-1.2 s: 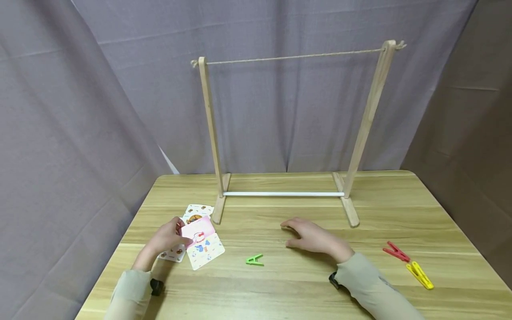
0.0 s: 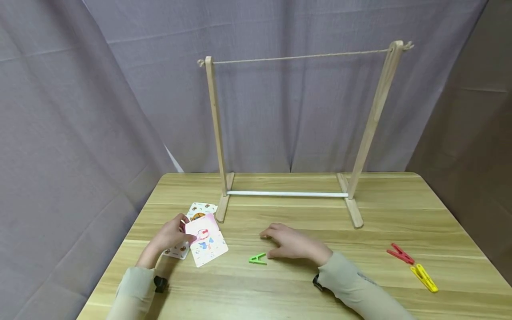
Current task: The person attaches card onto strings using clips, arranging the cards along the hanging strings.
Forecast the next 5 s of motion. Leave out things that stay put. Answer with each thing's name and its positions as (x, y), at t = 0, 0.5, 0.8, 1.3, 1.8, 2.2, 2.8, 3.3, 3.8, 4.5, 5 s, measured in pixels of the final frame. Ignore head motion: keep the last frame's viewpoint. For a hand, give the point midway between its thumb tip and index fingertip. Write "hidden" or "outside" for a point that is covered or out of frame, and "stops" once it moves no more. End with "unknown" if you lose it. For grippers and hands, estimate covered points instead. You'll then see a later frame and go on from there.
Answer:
pink and cream Hello Kitty card: (206, 239) (206, 239) (207, 239) (206, 239) (207, 239) (207, 239) (207, 240) (207, 240) (206, 240) (206, 234) (207, 229)
green plastic clip: (258, 260) (258, 260) (258, 260) (258, 260) (258, 260) (257, 260) (257, 259) (258, 258) (261, 256) (264, 253) (267, 251)
left hand: (202, 231) (202, 229) (202, 228) (203, 228) (203, 228) (204, 228) (204, 228) (204, 228) (204, 228) (205, 220) (206, 213)
right hand: (272, 244) (268, 248) (267, 250) (266, 252) (266, 252) (267, 254) (269, 260) (269, 258) (271, 255) (275, 252) (278, 251)

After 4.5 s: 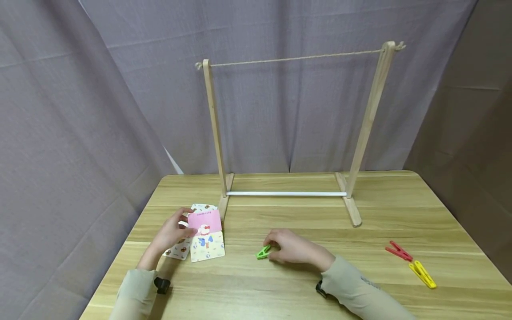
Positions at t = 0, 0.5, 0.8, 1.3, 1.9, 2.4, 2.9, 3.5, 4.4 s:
pink and cream Hello Kitty card: (206, 235) (207, 229) (207, 226) (208, 219) (209, 212) (209, 206) (208, 198) (207, 189) (213, 168)
green plastic clip: (264, 252) (267, 251) (269, 250) (272, 250) (274, 247) (275, 244) (277, 242) (279, 243) (282, 241)
left hand: (204, 220) (205, 214) (206, 211) (208, 203) (209, 197) (208, 195) (206, 189) (206, 180) (212, 161)
right hand: (274, 251) (277, 250) (279, 249) (281, 248) (284, 245) (285, 242) (286, 240) (289, 239) (291, 238)

